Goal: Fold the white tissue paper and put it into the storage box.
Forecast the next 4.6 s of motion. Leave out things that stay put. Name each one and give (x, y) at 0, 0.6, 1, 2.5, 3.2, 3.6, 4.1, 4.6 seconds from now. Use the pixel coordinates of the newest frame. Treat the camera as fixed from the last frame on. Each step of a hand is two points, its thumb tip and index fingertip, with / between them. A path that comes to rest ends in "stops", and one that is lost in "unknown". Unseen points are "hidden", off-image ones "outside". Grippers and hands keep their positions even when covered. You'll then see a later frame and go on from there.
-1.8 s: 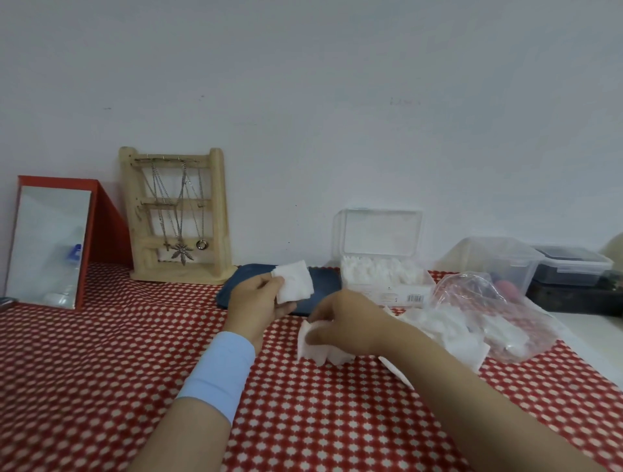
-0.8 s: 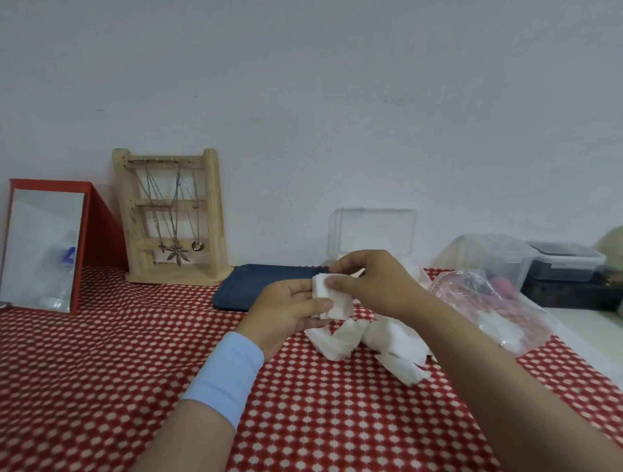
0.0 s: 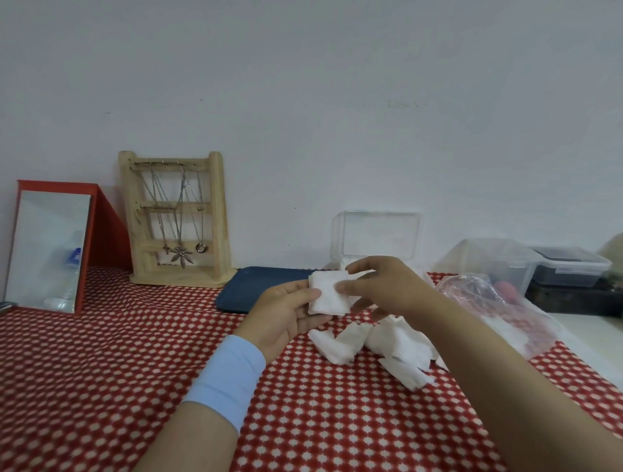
small stack of white tissue squares: (329, 293) (310, 291) (314, 294) (300, 296) (306, 289) (308, 288) (323, 292) (334, 299)
white tissue square: (354, 337) (351, 339) (349, 278) hidden hidden hidden hidden hidden
white tissue square: (331, 347) (331, 347) (331, 347) (330, 299) (331, 299) (334, 301) (326, 292) (337, 298)
left hand: (321, 291)/(327, 285) (309, 295)/(304, 279) (304, 284)/(308, 283) (296, 288)/(301, 288) (317, 288)/(315, 280) (317, 291)/(313, 278) (313, 288)/(321, 289) (330, 303)/(330, 291)
right hand: (336, 289)/(344, 276) (360, 334)/(328, 320) (349, 272)/(350, 276) (335, 295)/(329, 303) (339, 298)/(325, 297) (331, 294)/(325, 296) (333, 288)/(333, 288) (340, 297)/(336, 277)

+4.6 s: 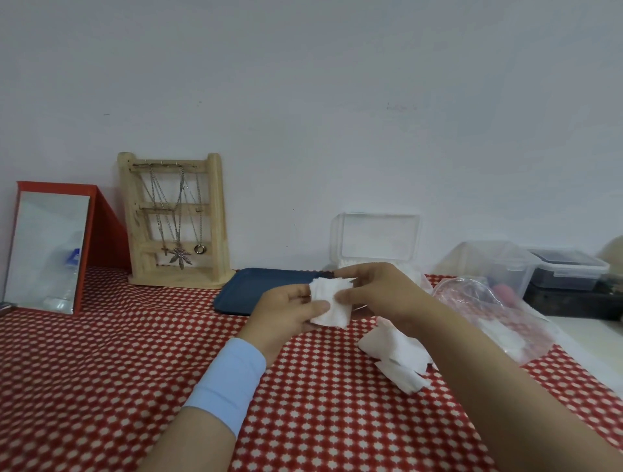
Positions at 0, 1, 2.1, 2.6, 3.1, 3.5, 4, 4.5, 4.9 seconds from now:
small stack of white tissue squares: (331, 302) (402, 261) (386, 273) (381, 277) hidden hidden hidden hidden hidden
small stack of white tissue squares: hidden hidden hidden hidden hidden (391, 319) (385, 298) (371, 298) (357, 297)
left hand: (327, 306)/(327, 294) (391, 268)/(380, 284) (383, 279)/(380, 261) (378, 283)/(380, 256) (382, 276)/(386, 261) (360, 288)/(384, 285) (373, 286)/(380, 288) (366, 292)/(371, 292) (355, 298)/(356, 290)
right hand: (337, 300)/(333, 280) (414, 258)/(425, 259) (398, 276)/(406, 273) (393, 264)/(394, 283) (402, 269)/(402, 282) (384, 314)/(379, 312) (386, 273)/(378, 283) (371, 293)/(385, 300) (399, 336)/(393, 323)

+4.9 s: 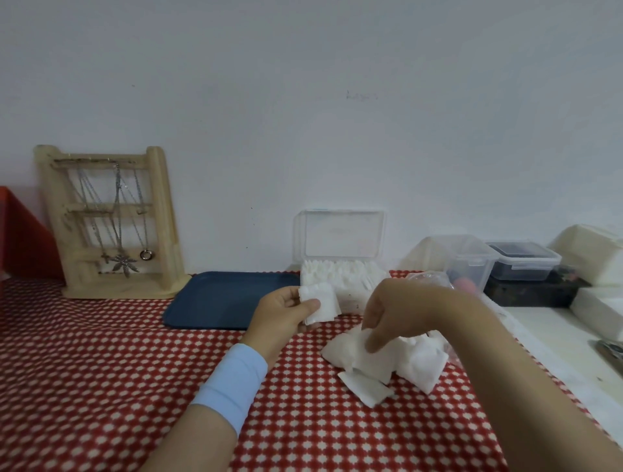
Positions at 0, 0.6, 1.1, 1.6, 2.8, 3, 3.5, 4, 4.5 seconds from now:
small stack of white tissue squares: (319, 303) (329, 306) (332, 295) (323, 297) (316, 304) (310, 301) (309, 301) (325, 307) (331, 295)
white tissue square: (375, 356) (345, 301) (340, 291) (345, 282) hidden hidden hidden hidden hidden
white tissue square: (339, 349) (339, 349) (339, 349) (339, 349) (342, 353) (342, 346) (339, 315) (341, 288) (334, 294)
left hand: (318, 304)/(318, 295) (324, 290)/(335, 295) (319, 273)/(334, 285) (314, 283)/(321, 290) (310, 298)/(317, 296) (302, 290)/(310, 293) (302, 287)/(308, 287) (318, 288)/(326, 293) (315, 281)/(325, 289)
right hand: (362, 345)/(357, 330) (345, 288)/(347, 291) (342, 283)/(346, 287) (348, 272)/(356, 277) (334, 351)/(344, 338) (340, 352)/(335, 333) (342, 316)/(332, 294) (338, 287)/(336, 286) (329, 291)/(350, 294)

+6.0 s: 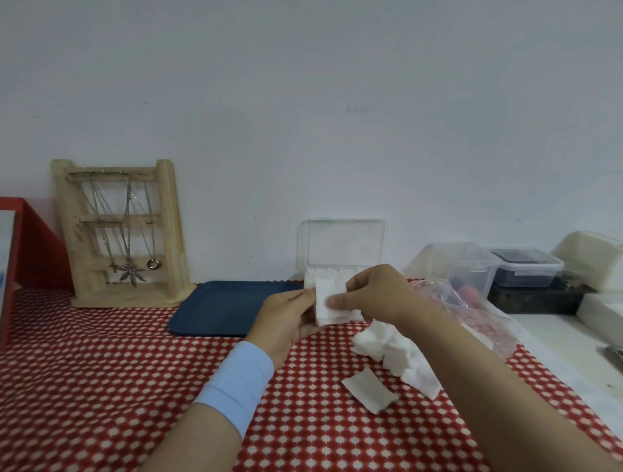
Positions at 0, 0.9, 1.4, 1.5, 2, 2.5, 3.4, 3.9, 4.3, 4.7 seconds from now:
small stack of white tissue squares: (335, 301) (340, 306) (378, 258) (379, 262) (369, 279) (361, 290) hidden hidden hidden hidden
small stack of white tissue squares: hidden hidden (370, 344) (370, 344) (370, 344) (370, 344) (370, 344) (365, 345) (337, 323) (326, 328)
left hand: (320, 291)/(331, 296) (338, 324)/(328, 285) (371, 272)/(365, 291) (369, 280)/(356, 299) (357, 287)/(357, 284) (352, 291)/(356, 276) (357, 276)/(354, 258) (336, 324)/(345, 316) (325, 309)/(336, 311) (313, 306)/(322, 316)
right hand: (326, 301)/(354, 303) (335, 315)/(336, 308) (382, 252)/(383, 254) (383, 262)/(386, 264) (387, 286)/(393, 275) (368, 276)/(379, 288) (367, 277)/(362, 267) (379, 344)/(347, 326) (331, 314)/(341, 318) (320, 320)/(320, 315)

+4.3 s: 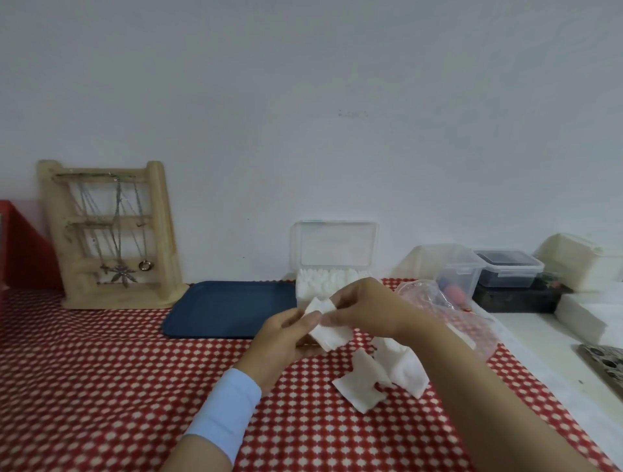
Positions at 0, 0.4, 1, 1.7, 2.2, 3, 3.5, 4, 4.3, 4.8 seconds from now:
small stack of white tissue squares: (328, 325) (318, 330) (317, 331) (317, 340) (302, 320) (318, 351) (323, 350) (330, 349) (319, 344) (300, 322)
white tissue square: (369, 369) (369, 369) (369, 369) (369, 369) (377, 380) (332, 356) (332, 356) (331, 351) hidden hidden
flat white tissue square: (357, 392) (357, 392) (357, 392) (357, 392) (357, 392) (357, 392) (357, 392) (357, 392) (359, 391) (339, 355)
left hand: (317, 313)/(327, 313) (305, 310)/(314, 318) (299, 319)/(308, 327) (318, 348)/(321, 340) (296, 322)/(301, 320) (322, 337)/(328, 338) (324, 350)/(335, 338) (329, 370)/(331, 343) (309, 354)/(312, 332) (296, 324)/(299, 317)
right hand: (323, 317)/(333, 321) (312, 323)/(312, 319) (318, 321)/(314, 313) (311, 332)/(313, 322) (352, 378)/(344, 361) (311, 343)/(297, 325) (310, 342)/(301, 299) (317, 328)/(321, 326) (346, 379)/(331, 344) (336, 347)/(331, 341)

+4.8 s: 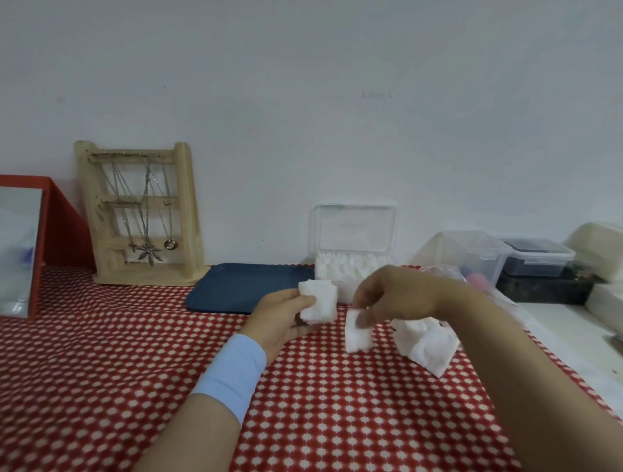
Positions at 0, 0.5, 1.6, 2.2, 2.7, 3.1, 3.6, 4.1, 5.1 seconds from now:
small stack of white tissue squares: (318, 301) (338, 310) (401, 237) (385, 265) (370, 267) (374, 270) hidden hidden hidden
flat white tissue square: (358, 330) (339, 308) hidden hidden hidden hidden hidden hidden hidden
white tissue square: hidden hidden (430, 346) (430, 346) (430, 346) (430, 346) (430, 346) (412, 308) (311, 272)
white tissue square: hidden hidden hidden hidden hidden hidden hidden (427, 337) (355, 313)
left hand: (315, 300)/(318, 295) (330, 298)/(338, 302) (370, 247)/(372, 252) (374, 272)/(376, 272) (369, 268)/(373, 266) (368, 262)/(370, 251) (392, 270)/(395, 265) (406, 314)/(410, 302) (307, 285)/(316, 275)
right hand: (356, 322)/(350, 316) (338, 297)/(341, 296) (408, 230)/(407, 231) (394, 266)/(401, 265) (387, 273)/(391, 272) (396, 263)/(388, 278) (411, 293)/(408, 292) (407, 294)/(401, 292) (349, 316)/(354, 313)

